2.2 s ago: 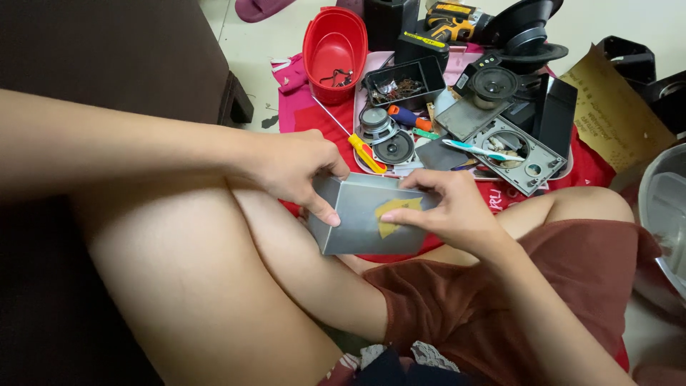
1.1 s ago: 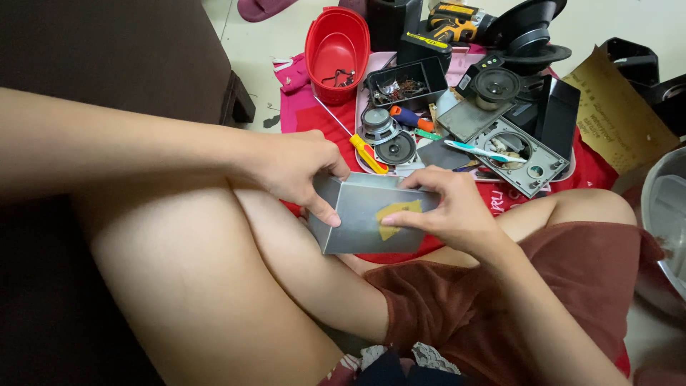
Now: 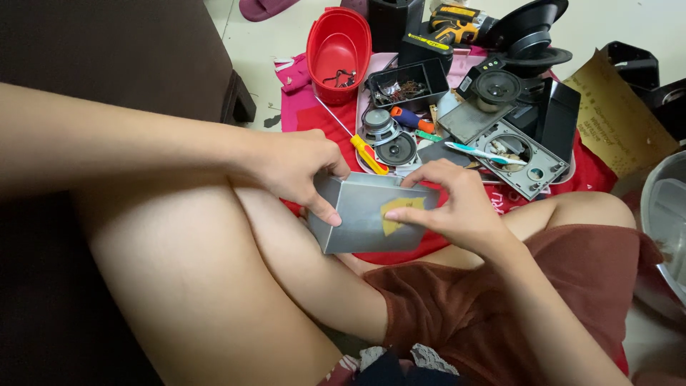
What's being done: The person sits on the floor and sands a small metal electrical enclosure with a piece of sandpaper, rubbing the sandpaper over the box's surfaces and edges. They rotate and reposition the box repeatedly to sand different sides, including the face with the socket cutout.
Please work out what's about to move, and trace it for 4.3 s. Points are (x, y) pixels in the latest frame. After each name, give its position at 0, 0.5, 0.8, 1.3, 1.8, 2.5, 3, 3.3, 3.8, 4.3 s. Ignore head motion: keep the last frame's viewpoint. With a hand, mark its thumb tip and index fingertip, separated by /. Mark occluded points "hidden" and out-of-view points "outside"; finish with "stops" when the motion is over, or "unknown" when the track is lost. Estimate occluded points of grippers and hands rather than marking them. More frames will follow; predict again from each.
silver-grey enclosure box: (371, 214) (368, 213) (368, 213) (370, 207) (393, 201) (393, 194) (379, 202) (373, 202) (371, 194) (369, 189)
small yellow sandpaper piece: (401, 212) (377, 205) (367, 214) (395, 210) (417, 205) (420, 199) (399, 195) (376, 197) (381, 161) (386, 161)
left hand: (340, 220)/(320, 199) (323, 227)/(324, 199) (320, 226)/(326, 202) (316, 214)/(324, 191) (266, 168)/(282, 126) (301, 185)/(350, 110) (316, 244)/(339, 197) (331, 217)/(336, 208) (337, 207)/(356, 199) (343, 196)/(347, 192)
right hand: (392, 219)/(406, 192) (369, 210)/(382, 195) (355, 218)/(371, 195) (383, 212)/(398, 199) (408, 206)/(425, 196) (411, 198)/(426, 190) (389, 198)/(409, 179) (366, 206)/(388, 180) (377, 160)/(424, 124) (377, 156)/(409, 140)

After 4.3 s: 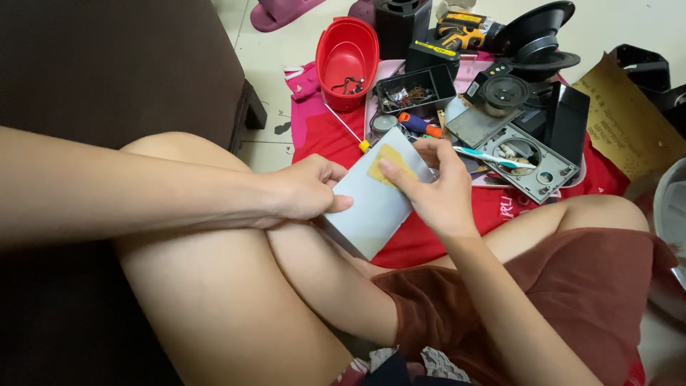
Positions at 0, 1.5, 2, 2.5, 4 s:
silver-grey enclosure box: (374, 194) (378, 181) (377, 182) (388, 207) (376, 194)
small yellow sandpaper piece: (390, 166) (410, 180) (393, 183) (424, 156) (427, 181)
left hand: (349, 201)/(353, 197) (347, 187)/(352, 183) (348, 189)/(353, 184) (356, 210)/(364, 204) (345, 199)/(352, 192)
right hand: (381, 162)/(413, 145) (398, 173)/(423, 173) (385, 179)/(402, 177) (414, 147)/(434, 146) (414, 171)/(438, 173)

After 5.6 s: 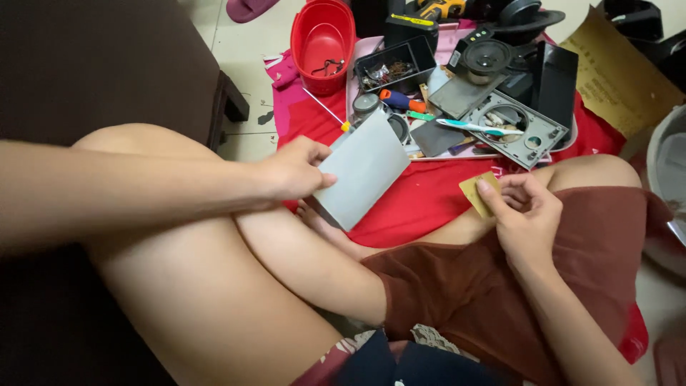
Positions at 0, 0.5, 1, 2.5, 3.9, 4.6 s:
silver-grey enclosure box: (360, 170) (422, 184) (406, 184) (415, 187) (410, 183) (411, 181)
small yellow sandpaper piece: (480, 194) (490, 165) (447, 174) (456, 174) (431, 179) (444, 164)
left hand: (326, 180)/(338, 169) (404, 203)/(404, 193) (382, 184)/(391, 210) (396, 187)/(399, 219) (378, 189)/(396, 212) (380, 188)/(396, 211)
right hand: (485, 188)/(495, 185) (492, 158)/(501, 150) (440, 172)/(450, 169) (449, 179)/(460, 173) (436, 182)/(445, 185) (452, 168)/(457, 179)

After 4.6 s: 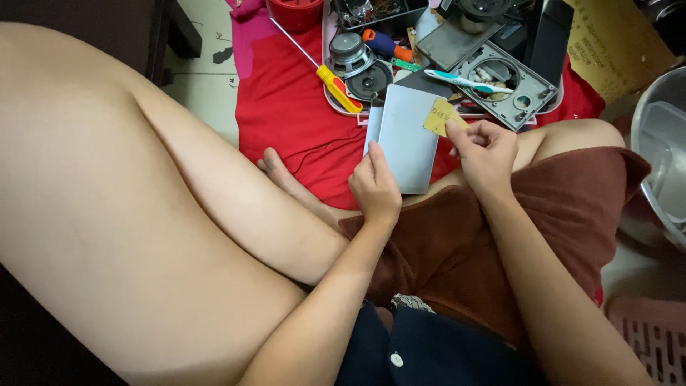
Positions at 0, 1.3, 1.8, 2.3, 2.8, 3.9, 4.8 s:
small yellow sandpaper piece: (443, 119) (401, 127) (397, 154) (414, 162) (411, 157) (413, 151) (417, 138)
right hand: (452, 124)/(456, 137) (409, 132)/(420, 135) (405, 156)/(419, 156) (423, 164)/(440, 167) (418, 156)/(437, 159) (417, 156)/(436, 161) (418, 141)/(436, 151)

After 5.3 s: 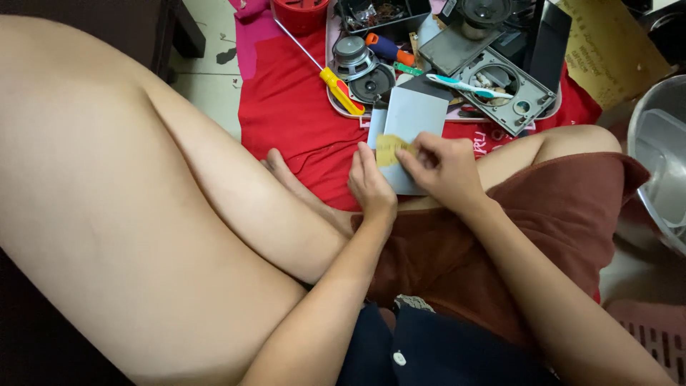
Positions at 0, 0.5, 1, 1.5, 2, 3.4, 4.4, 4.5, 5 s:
silver-grey enclosure box: (409, 137) (409, 141) (397, 144) stops
small yellow sandpaper piece: (393, 150) (405, 170) (440, 141) (424, 166) (420, 187) (407, 167) (434, 121) (431, 121) (414, 140)
left hand: (361, 148)/(383, 160) (362, 143)/(385, 164) (371, 141)/(379, 183) (370, 142)/(383, 183) (373, 141)/(385, 183) (375, 144)/(393, 180) stops
right hand: (401, 156)/(417, 160) (416, 173)/(432, 170) (448, 139)/(459, 121) (425, 163)/(433, 148) (424, 185)/(428, 170) (413, 169)/(423, 158) (441, 127)/(449, 133) (434, 133)/(443, 138) (419, 148)/(427, 146)

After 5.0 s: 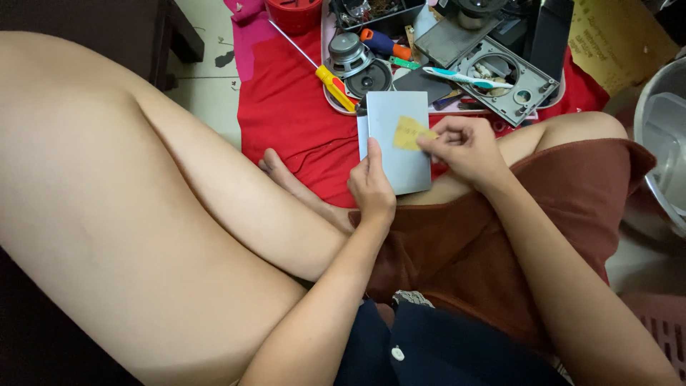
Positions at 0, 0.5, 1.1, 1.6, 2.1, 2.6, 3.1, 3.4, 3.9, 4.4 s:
silver-grey enclosure box: (397, 143) (395, 143) (390, 133) (405, 148) (348, 144) (326, 137) (346, 154) (350, 159) (360, 159) (385, 144)
small yellow sandpaper piece: (412, 134) (423, 132) (470, 122) (451, 105) (456, 101) (456, 102) (436, 105) (410, 136) (432, 128) (440, 119)
left hand: (372, 139)/(389, 178) (371, 141)/(390, 175) (356, 134)/(376, 157) (350, 156)/(372, 162) (307, 156)/(322, 155) (294, 168)/(272, 150) (347, 181)/(345, 186) (381, 191)/(310, 145) (355, 175)/(358, 129) (410, 163)/(371, 130)
right hand: (417, 142)/(425, 139) (430, 144)/(439, 143) (481, 126)/(482, 129) (463, 108)/(466, 115) (469, 100)/(473, 108) (472, 99)/(471, 106) (446, 114)/(451, 116) (422, 141)/(426, 131) (435, 118)/(443, 114) (441, 110)/(454, 107)

